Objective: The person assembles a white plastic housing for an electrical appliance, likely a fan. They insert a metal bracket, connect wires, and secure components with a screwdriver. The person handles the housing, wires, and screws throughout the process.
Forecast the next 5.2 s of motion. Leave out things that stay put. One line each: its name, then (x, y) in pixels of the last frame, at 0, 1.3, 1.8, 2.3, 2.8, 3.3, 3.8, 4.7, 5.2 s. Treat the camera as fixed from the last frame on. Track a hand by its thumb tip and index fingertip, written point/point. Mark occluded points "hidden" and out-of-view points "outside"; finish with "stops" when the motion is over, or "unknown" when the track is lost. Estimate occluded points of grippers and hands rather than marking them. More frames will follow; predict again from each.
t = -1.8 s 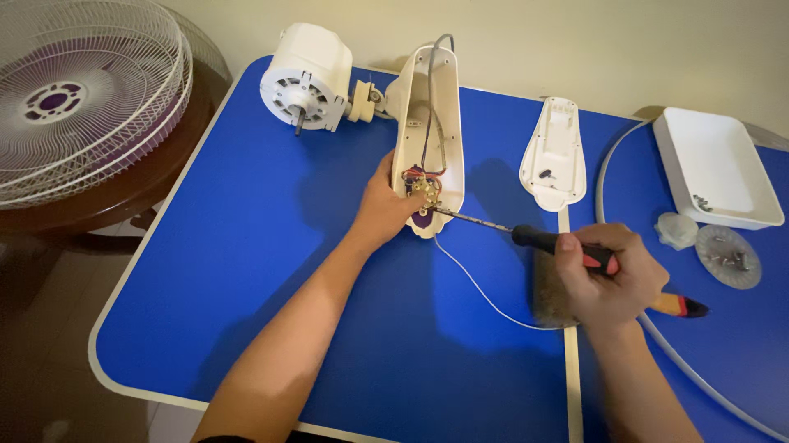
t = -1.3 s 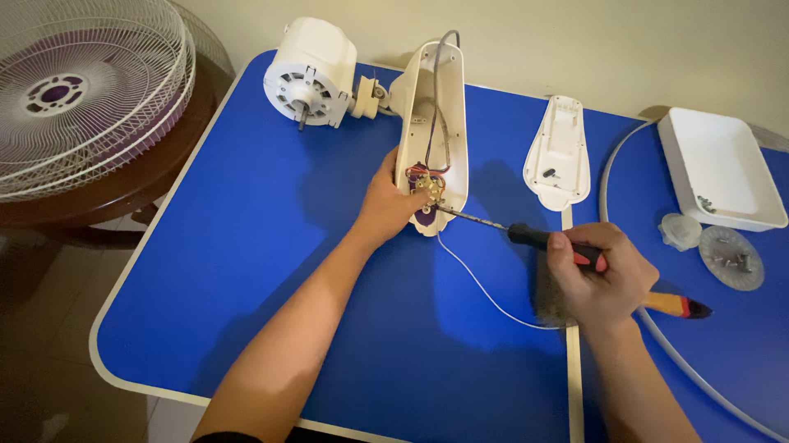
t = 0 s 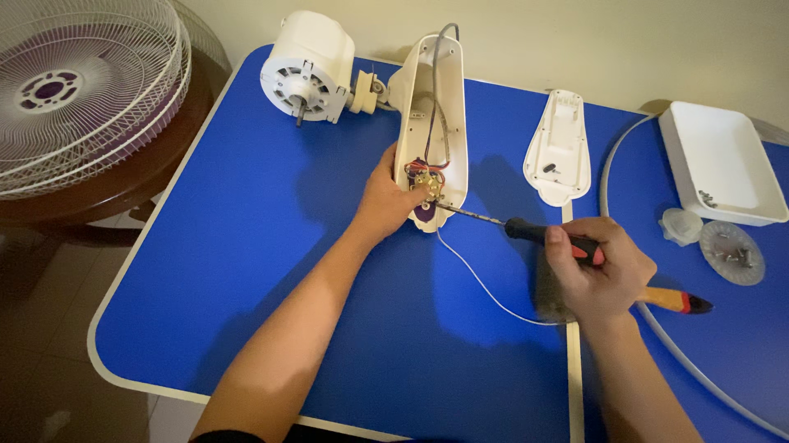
black and red screwdriver: (514, 228) (513, 230) (516, 228) (502, 236) (487, 211) (486, 205) (477, 201) (474, 193) (472, 197)
right hand: (554, 225)/(569, 233) (550, 229)/(568, 235) (556, 226)/(573, 230) (516, 250)/(545, 244) (513, 235)/(531, 191) (537, 210)/(535, 179) (515, 210)/(513, 173) (499, 188)/(498, 150) (491, 186)/(492, 155)

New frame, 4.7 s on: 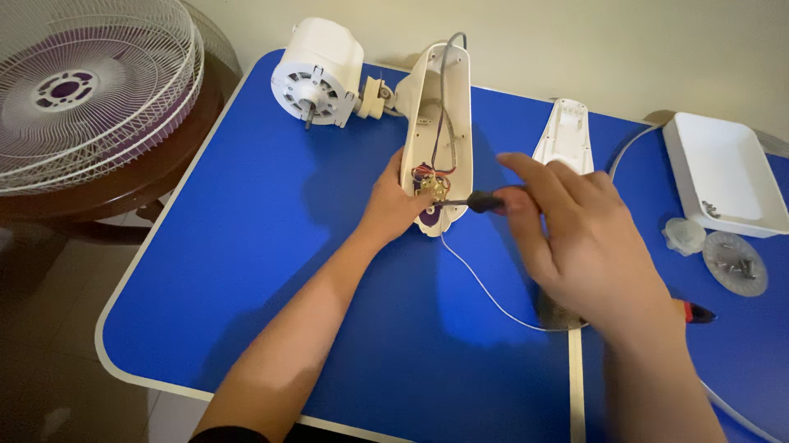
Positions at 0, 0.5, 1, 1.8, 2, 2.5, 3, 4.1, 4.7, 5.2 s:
black and red screwdriver: (482, 202) (481, 205) (483, 204) (486, 208) (487, 208) (485, 208) (489, 210) (485, 212) (488, 212) (500, 206)
right hand: (507, 198)/(507, 160) (499, 195)/(500, 165) (503, 200)/(505, 167) (497, 215)/(508, 183) (523, 222)/(516, 173) (506, 217)/(505, 180) (510, 215)/(514, 179) (515, 223)/(507, 169) (501, 214)/(507, 210) (524, 206)/(531, 198)

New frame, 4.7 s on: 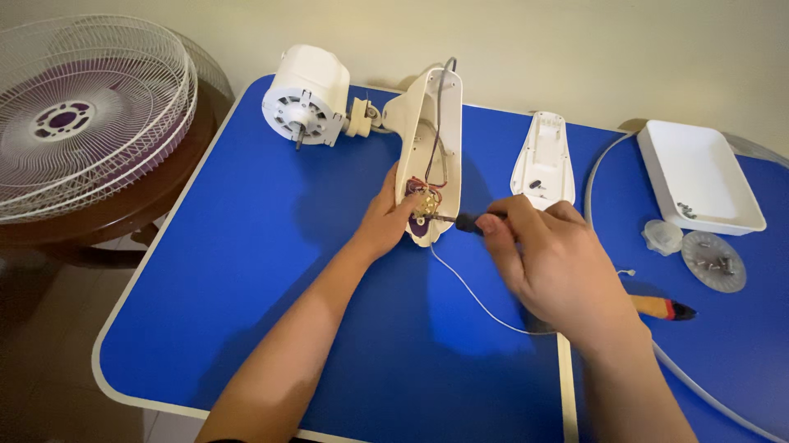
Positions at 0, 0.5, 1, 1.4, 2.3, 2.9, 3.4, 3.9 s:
black and red screwdriver: (469, 223) (481, 216) (481, 224) (485, 225) (560, 155) (483, 192) (477, 184) (477, 184)
right hand: (484, 223)/(491, 218) (507, 214)/(514, 206) (501, 242)/(508, 214) (500, 233)/(516, 225) (581, 184)/(589, 171) (485, 221)/(489, 199) (442, 216)/(439, 193) (435, 219)/(435, 195)

